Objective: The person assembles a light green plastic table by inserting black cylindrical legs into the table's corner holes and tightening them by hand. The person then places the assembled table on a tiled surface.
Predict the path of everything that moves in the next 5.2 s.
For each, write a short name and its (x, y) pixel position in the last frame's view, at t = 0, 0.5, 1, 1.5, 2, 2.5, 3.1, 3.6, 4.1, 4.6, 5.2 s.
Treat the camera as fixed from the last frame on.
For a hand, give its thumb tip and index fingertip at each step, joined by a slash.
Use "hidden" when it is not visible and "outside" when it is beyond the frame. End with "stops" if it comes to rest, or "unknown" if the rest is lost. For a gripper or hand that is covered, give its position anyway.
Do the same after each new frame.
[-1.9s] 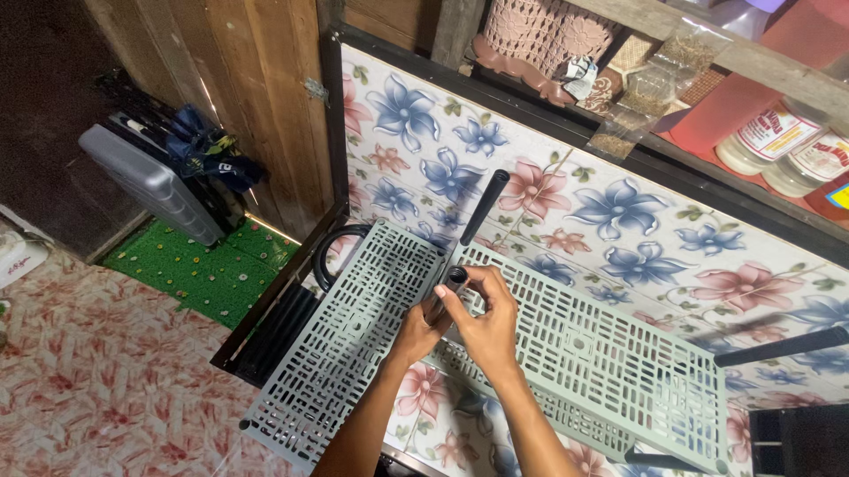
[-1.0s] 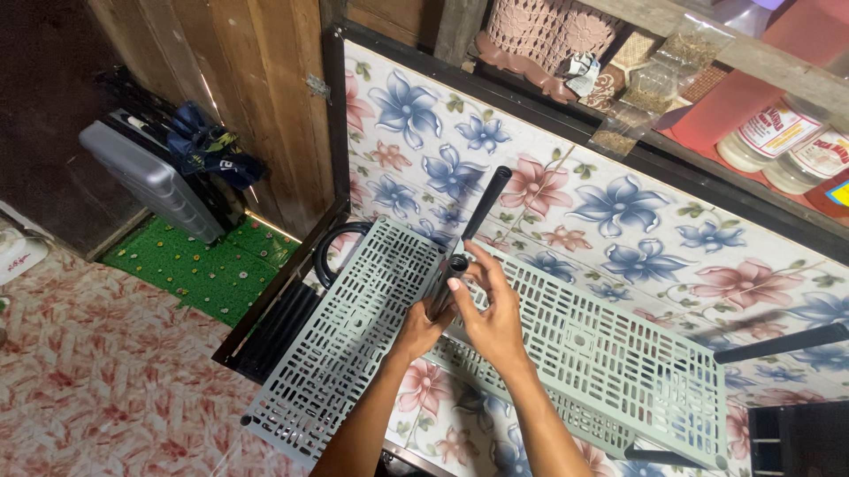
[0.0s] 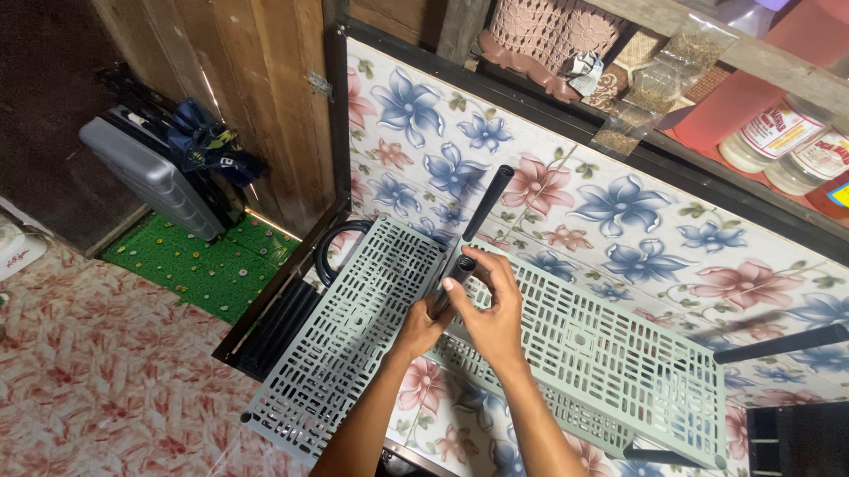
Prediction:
right hand: (449, 283)/(463, 251) (455, 278)/(462, 249) (459, 276)/(485, 237) (449, 274)/(463, 251) (453, 280)/(463, 257) (460, 276)/(464, 251) (458, 274)/(462, 250) (460, 275)/(483, 240) (449, 276)/(466, 252) stops

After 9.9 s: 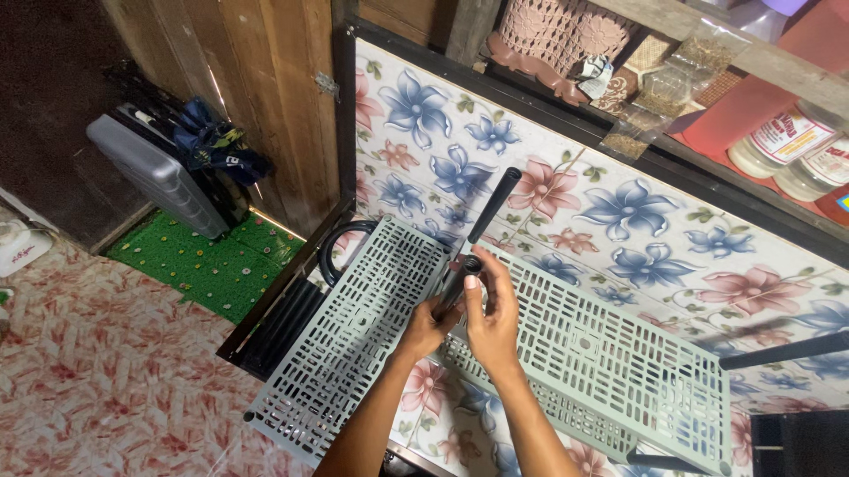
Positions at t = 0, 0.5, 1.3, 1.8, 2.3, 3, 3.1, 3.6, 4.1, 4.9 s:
right hand: (469, 281)/(475, 252) (457, 280)/(469, 259) (464, 286)/(494, 246) (454, 284)/(470, 259) stops

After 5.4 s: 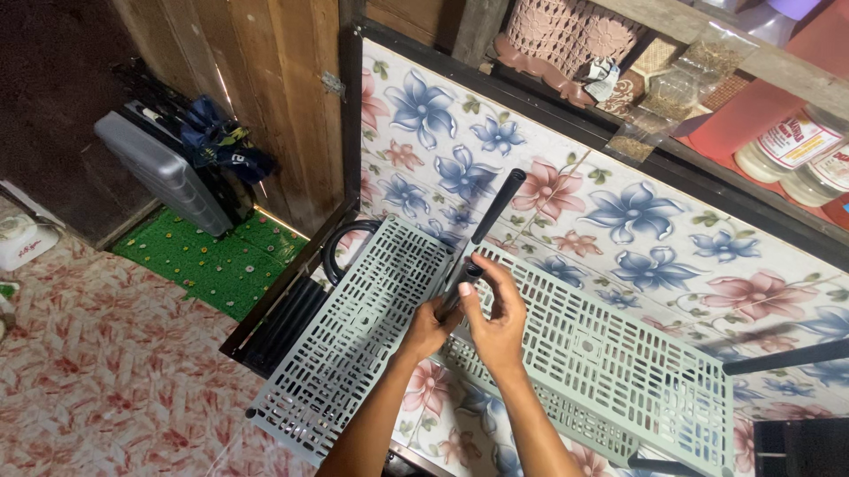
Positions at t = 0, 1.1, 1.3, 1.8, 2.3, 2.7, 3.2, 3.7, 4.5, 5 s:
black cylindrical leg: (456, 291) (389, 291) (332, 304) (296, 325) (294, 329) (294, 329) (294, 329) hidden hidden hidden
left hand: (462, 312)/(463, 304) (377, 341)/(368, 319) (321, 360)/(308, 342) (278, 382)/(258, 358) (285, 364)/(267, 349) (331, 344)/(321, 323) (489, 320)/(469, 285) (486, 323)/(470, 285) (493, 271)/(465, 242) (482, 252)/(472, 238)
right hand: (464, 287)/(475, 258) (408, 268)/(407, 251) (359, 278)/(352, 257) (337, 312)/(331, 279) (332, 321)/(326, 290) (408, 316)/(410, 284) (477, 330)/(482, 296) (553, 356)/(556, 327) (696, 428)/(717, 405) (668, 385)/(707, 388)

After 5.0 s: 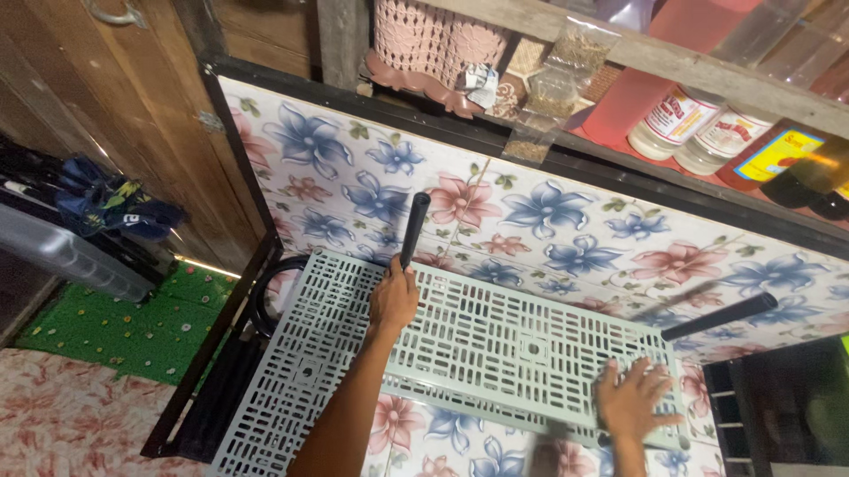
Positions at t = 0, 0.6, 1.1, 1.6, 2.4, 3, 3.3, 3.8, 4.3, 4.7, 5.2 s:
right hand: (610, 359)/(645, 353) (415, 282)/(420, 264) (411, 200)/(416, 187) (409, 197)/(408, 196) (400, 194)/(408, 202) (391, 192)/(406, 208) (401, 208)/(423, 214) (400, 214)/(418, 205) (412, 214)/(417, 198) (403, 209)/(421, 201) (407, 215)/(424, 196)

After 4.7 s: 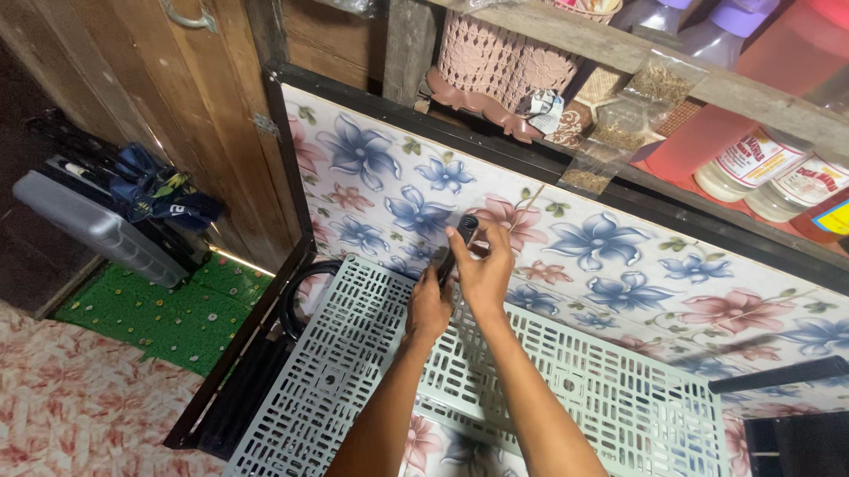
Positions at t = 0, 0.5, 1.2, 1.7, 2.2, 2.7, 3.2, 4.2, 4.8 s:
right hand: (450, 232)/(469, 225) (453, 238)/(472, 220) (453, 235)/(473, 221) (458, 239)/(491, 210) (446, 233)/(469, 224) (459, 236)/(474, 218) (463, 236)/(480, 212) (450, 232)/(472, 223) (447, 233)/(467, 218)

